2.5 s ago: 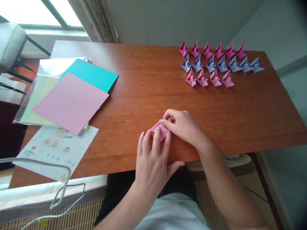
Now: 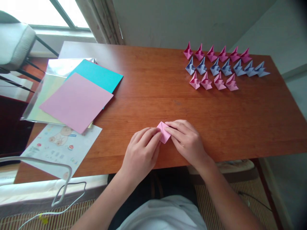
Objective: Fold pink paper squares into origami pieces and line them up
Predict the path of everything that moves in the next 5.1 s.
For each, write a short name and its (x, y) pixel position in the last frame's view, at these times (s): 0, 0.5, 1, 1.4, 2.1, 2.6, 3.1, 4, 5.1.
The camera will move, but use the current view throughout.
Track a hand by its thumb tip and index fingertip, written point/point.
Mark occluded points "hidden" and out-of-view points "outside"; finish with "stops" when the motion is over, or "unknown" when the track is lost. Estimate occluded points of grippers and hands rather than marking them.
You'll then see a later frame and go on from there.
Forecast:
left hand: (157, 142)/(163, 135) (160, 137)/(163, 136) (161, 136)/(163, 135) (159, 137)/(161, 135) (158, 134)/(162, 130) (157, 127)/(160, 126) stops
right hand: (171, 133)/(162, 127) (170, 137)/(165, 134) (168, 135)/(164, 135) (169, 135)/(166, 136) (169, 130)/(165, 129) (167, 125)/(166, 127) (167, 127)/(166, 129) (167, 128)/(165, 131) (166, 126)/(168, 129)

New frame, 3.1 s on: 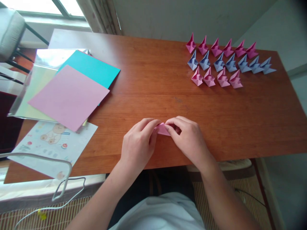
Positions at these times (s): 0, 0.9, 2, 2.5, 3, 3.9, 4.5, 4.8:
left hand: (156, 127)/(160, 124) (157, 128)/(161, 126) (158, 127)/(162, 124) (153, 126)/(151, 132) (153, 126)/(150, 129) (175, 157)/(167, 132) (181, 162)/(167, 133) (185, 165)/(169, 133)

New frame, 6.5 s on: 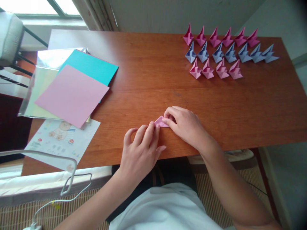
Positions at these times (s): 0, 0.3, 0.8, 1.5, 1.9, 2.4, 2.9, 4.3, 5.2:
small folded pink paper: (162, 122) (160, 123) (160, 123) (161, 122) (160, 121) (162, 123) (164, 120) (166, 112) (163, 118)
left hand: (162, 144)/(158, 127) (158, 145)/(154, 127) (155, 144)/(151, 126) (177, 154)/(165, 126) (180, 155)/(168, 127) (173, 147)/(168, 126) (160, 136)/(163, 123) (163, 124)/(172, 115) (163, 122)/(166, 114)
right hand: (164, 119)/(167, 121) (164, 119)/(167, 122) (164, 120)/(167, 121) (163, 116)/(168, 119) (164, 115)/(167, 119) (178, 119)/(176, 122) (171, 124)/(168, 120) (167, 119)/(166, 109) (168, 121)/(160, 113)

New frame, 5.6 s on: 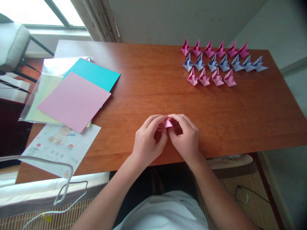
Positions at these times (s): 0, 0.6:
small folded pink paper: (166, 124) (163, 129)
right hand: (170, 123)/(166, 119) (170, 129)/(163, 124)

